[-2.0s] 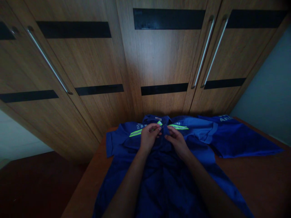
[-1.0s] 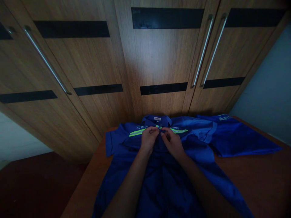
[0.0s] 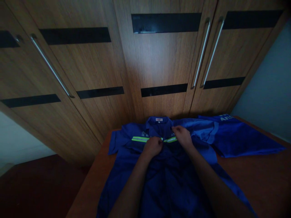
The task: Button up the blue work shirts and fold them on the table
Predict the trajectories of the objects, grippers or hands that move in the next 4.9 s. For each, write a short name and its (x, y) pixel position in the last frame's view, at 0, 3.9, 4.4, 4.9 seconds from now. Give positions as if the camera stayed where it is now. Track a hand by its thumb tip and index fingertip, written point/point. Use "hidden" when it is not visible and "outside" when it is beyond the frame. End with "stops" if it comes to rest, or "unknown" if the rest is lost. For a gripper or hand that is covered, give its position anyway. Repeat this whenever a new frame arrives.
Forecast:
blue work shirt with reflective stripe: (165, 173) (161, 162) (163, 166) (162, 168)
left hand: (161, 145)/(163, 147) (118, 135)/(116, 135) (115, 161)/(113, 166) (107, 198)/(103, 206)
right hand: (171, 128)/(171, 131) (191, 122)/(191, 123) (205, 148)/(206, 150) unknown

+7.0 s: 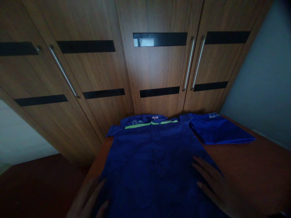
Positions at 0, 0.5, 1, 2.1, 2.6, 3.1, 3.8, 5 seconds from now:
blue work shirt with reflective stripe: (156, 160) (156, 160) (156, 160) hidden hidden (154, 159) (153, 159) (154, 166)
right hand: (200, 188)/(193, 168) (182, 159)/(179, 147) (169, 141)/(168, 134) unknown

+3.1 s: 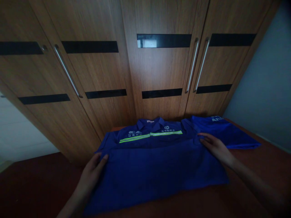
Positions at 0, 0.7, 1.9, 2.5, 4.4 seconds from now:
blue work shirt with reflective stripe: (156, 162) (154, 162) (155, 169) (156, 166) hidden
right hand: (201, 139)/(197, 134) (201, 153)/(200, 150) (198, 149)/(197, 145) (176, 137)/(175, 132) (177, 138)/(176, 133)

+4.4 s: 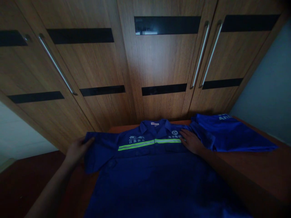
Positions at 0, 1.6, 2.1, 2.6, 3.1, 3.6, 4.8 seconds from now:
right hand: (180, 139)/(179, 133) (195, 127)/(197, 125) (203, 129)/(202, 131) unknown

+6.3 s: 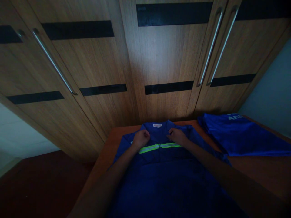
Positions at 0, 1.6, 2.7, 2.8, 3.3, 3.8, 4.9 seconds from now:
blue work shirt with reflective stripe: (164, 176) (164, 174) (168, 198) (168, 199) (170, 198) (169, 192) (169, 193)
left hand: (148, 138)/(150, 137) (128, 138)/(127, 138) outside/(112, 210) outside/(115, 208) (102, 188)/(116, 174) (104, 204)/(120, 190) (153, 184)/(152, 161)

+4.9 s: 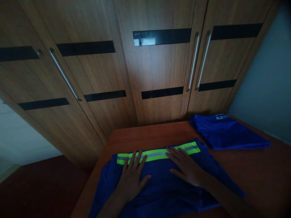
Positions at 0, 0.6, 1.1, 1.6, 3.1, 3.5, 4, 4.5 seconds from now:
blue work shirt with reflective stripe: (161, 180) (161, 180) (164, 182) (172, 182) (169, 182) (171, 183) (174, 181) (175, 182)
left hand: (149, 175)/(148, 156) (152, 179)/(150, 161) (179, 195)/(173, 170) (176, 199)/(167, 157) outside/(209, 213) (144, 174)/(149, 172) (160, 150)/(154, 140) (166, 157)/(166, 154)
right hand: (173, 171)/(166, 155) (205, 157)/(206, 145) (207, 158)/(200, 160) (215, 154)/(207, 146) (161, 162)/(157, 145) (158, 165)/(155, 151) (183, 161)/(178, 153) (190, 164)/(184, 153)

